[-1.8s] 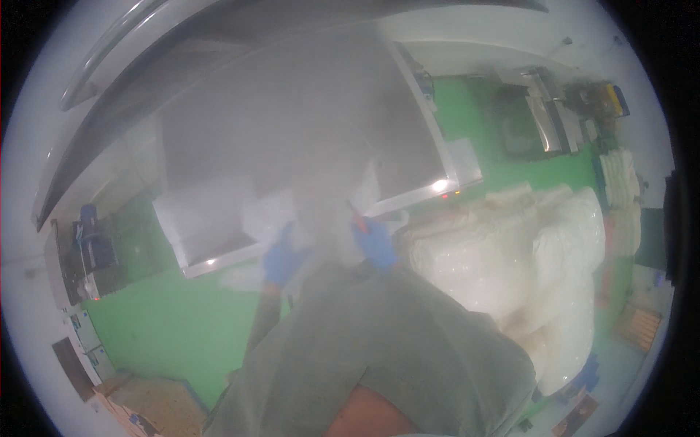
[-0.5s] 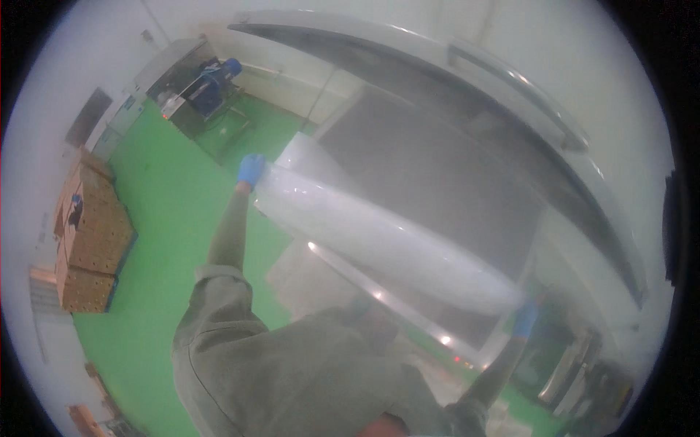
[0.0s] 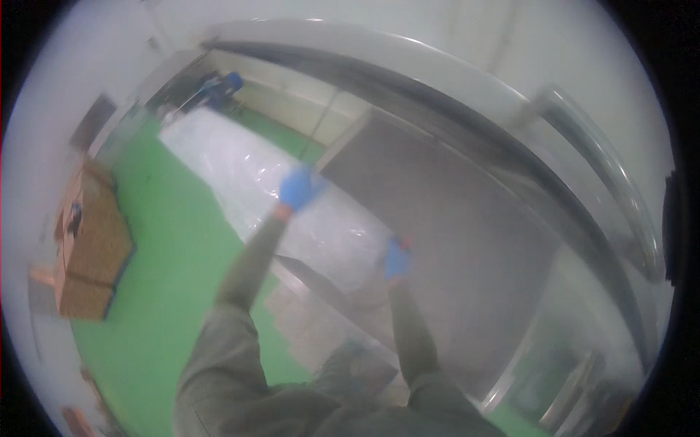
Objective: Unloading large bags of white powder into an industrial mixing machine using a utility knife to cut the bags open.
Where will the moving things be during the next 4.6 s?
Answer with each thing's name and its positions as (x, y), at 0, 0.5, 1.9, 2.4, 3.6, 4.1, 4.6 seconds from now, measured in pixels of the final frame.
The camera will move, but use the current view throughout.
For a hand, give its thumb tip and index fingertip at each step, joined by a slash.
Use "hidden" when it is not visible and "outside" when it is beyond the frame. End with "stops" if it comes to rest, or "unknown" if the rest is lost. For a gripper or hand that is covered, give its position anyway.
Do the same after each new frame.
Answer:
red utility knife: (401, 244) (442, 328) outside outside hidden outside (413, 309)
empty translucent plastic bag: (284, 199) (296, 244) stops
left hand: (321, 181)/(308, 171) (410, 321)/(413, 323) outside outside outside outside (396, 354)/(401, 350)
right hand: (409, 248)/(406, 252) (448, 343)/(442, 349) outside outside outside outside outside

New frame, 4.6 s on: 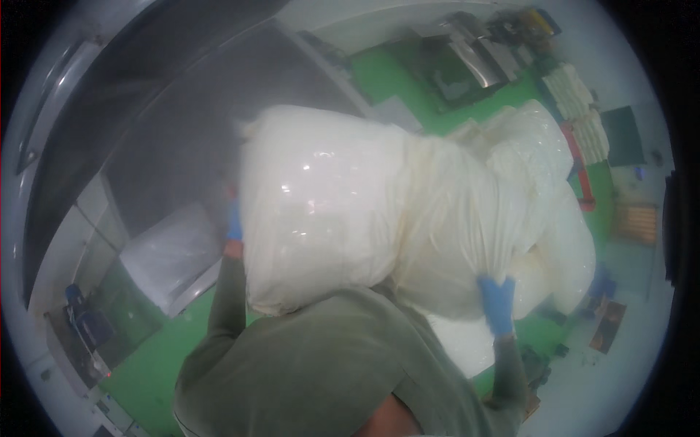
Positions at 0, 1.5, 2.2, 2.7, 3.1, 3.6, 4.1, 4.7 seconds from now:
red utility knife: (232, 192) (196, 251) (316, 193) (396, 160) (424, 155) (403, 133) (329, 95) (394, 106)
large plastic powder bag: (377, 213) (282, 245) (306, 225) (297, 231) (299, 232) (294, 226) (281, 221) (287, 191)
left hand: (264, 214)/(270, 208) (268, 331)/(266, 331) (275, 326)/(263, 323) (252, 333)/(241, 326) (245, 331)/(240, 327) (218, 312)/(217, 308) (181, 271)/(188, 268) (161, 239)/(163, 234)
right hand: (481, 284)/(484, 282) (200, 243)/(199, 244) (402, 121)/(411, 115) (404, 177)/(400, 182) (410, 161)/(410, 155) (397, 142)/(401, 151) (325, 105)/(323, 123) (385, 114)/(381, 120)

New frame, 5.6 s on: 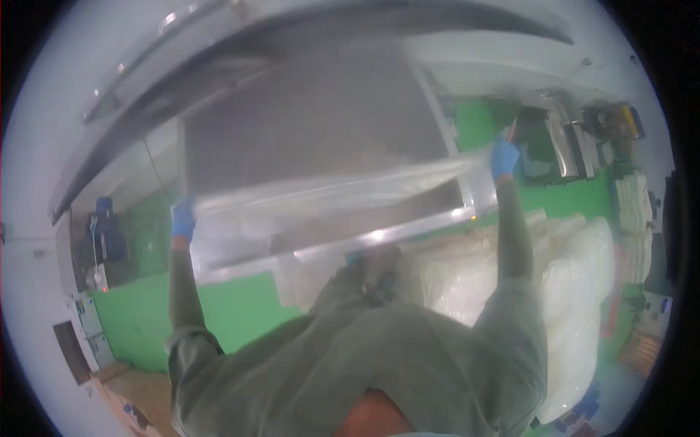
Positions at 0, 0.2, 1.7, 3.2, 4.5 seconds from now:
red utility knife: (510, 131) (510, 140) (513, 146) (502, 136) (460, 231)
large plastic powder bag: (345, 199) (360, 188) (361, 206) (352, 195) (378, 256)
left hand: (188, 199)/(193, 198) (212, 194)/(214, 180) (189, 206)/(190, 211) (156, 188)/(151, 183) (266, 256)/(267, 253)
right hand: (504, 139)/(499, 144) (505, 145)/(497, 155) (504, 155)/(501, 162) (489, 142)/(486, 149) (463, 234)/(470, 223)

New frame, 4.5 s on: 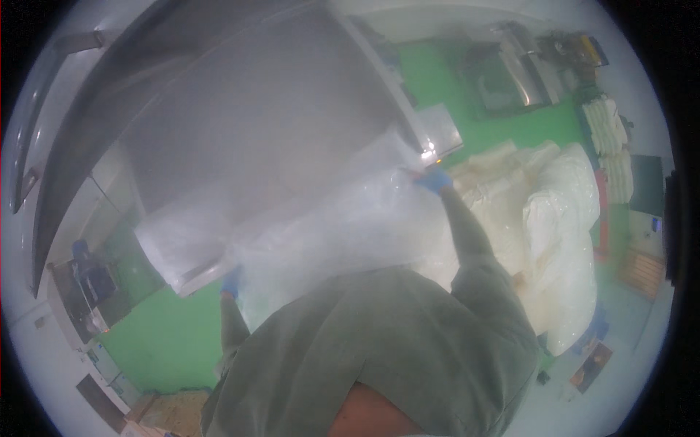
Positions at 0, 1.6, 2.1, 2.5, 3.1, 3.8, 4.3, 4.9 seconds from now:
red utility knife: (413, 174) hidden (285, 120) (214, 195) (340, 162) (370, 193) (289, 248) (368, 120)
large plastic powder bag: (334, 229) (257, 240) (169, 249) (164, 266) (217, 222) stops
large plastic powder bag: (561, 208) (561, 208) (561, 208) (561, 208) (561, 208) (561, 208) (551, 187) (536, 205)
left hand: (232, 264)/(233, 261) (157, 286)/(157, 280) (91, 316)/(93, 326) (210, 238)/(198, 235) (339, 152)/(343, 159) (376, 196)/(369, 207) (299, 248)/(301, 247) (381, 131)/(378, 131)
right hand: (418, 176)/(421, 162) (401, 95)/(398, 90) (278, 136)/(281, 137) (210, 194)/(217, 201) (345, 176)/(354, 162) (503, 179)/(532, 169) (509, 173)/(511, 170) (491, 283)/(492, 285)

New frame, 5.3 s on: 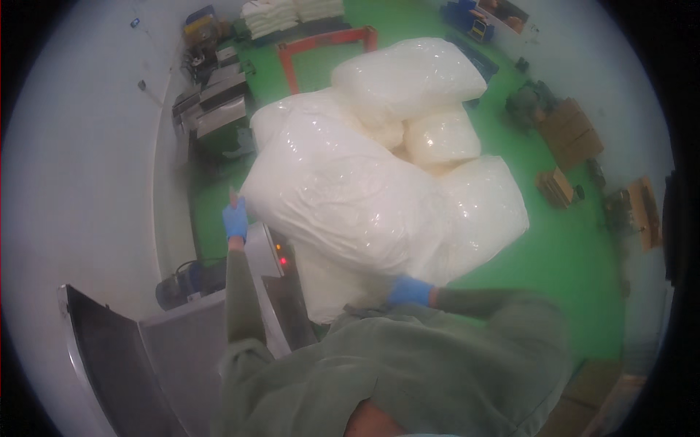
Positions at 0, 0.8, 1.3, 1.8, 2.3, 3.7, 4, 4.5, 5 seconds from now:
red utility knife: (233, 198) (233, 213) (274, 355) hidden hidden (267, 409) (250, 406) (257, 373) (228, 223)
large plastic powder bag: (345, 197) (342, 199) (361, 259) (357, 281) (355, 275) (290, 380) (290, 380) (288, 386) (295, 361)
left hand: (241, 201)/(232, 197) (241, 208)/(228, 208) (284, 336)/(279, 334) (276, 339)/(284, 337) (281, 312)/(279, 312) (256, 417)/(258, 404) (285, 405)/(281, 410) (308, 395)/(302, 404) (273, 384)/(272, 390)
right hand: (392, 302)/(390, 301) (438, 216)/(424, 211) (452, 206)/(446, 209) (431, 207)/(435, 210) (432, 203)/(435, 201) (261, 390)/(257, 388) (254, 405)/(254, 404) (254, 369)/(257, 369) (237, 225)/(222, 219)

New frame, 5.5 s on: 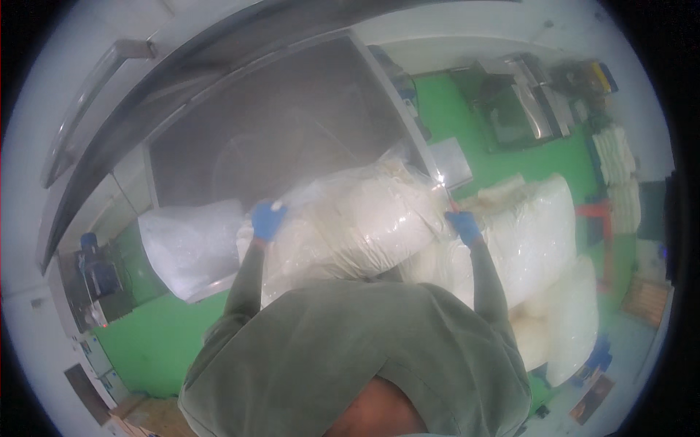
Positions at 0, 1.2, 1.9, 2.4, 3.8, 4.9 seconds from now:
red utility knife: (453, 205) (481, 208) (475, 203) (470, 198) hidden (491, 137)
large plastic powder bag: (350, 227) (353, 238) (353, 241) (353, 239) (313, 164) (291, 148)
left hand: (286, 207)/(279, 207) (251, 294)/(257, 292) (257, 296)/(265, 298) (256, 281)/(262, 274) (180, 150)/(180, 150) (150, 142)/(151, 139)
right hand: (450, 215)/(447, 213) (472, 217)/(473, 209) (465, 213)/(470, 203) (457, 206)/(462, 195) (467, 186)/(472, 175) (474, 143)/(495, 137)

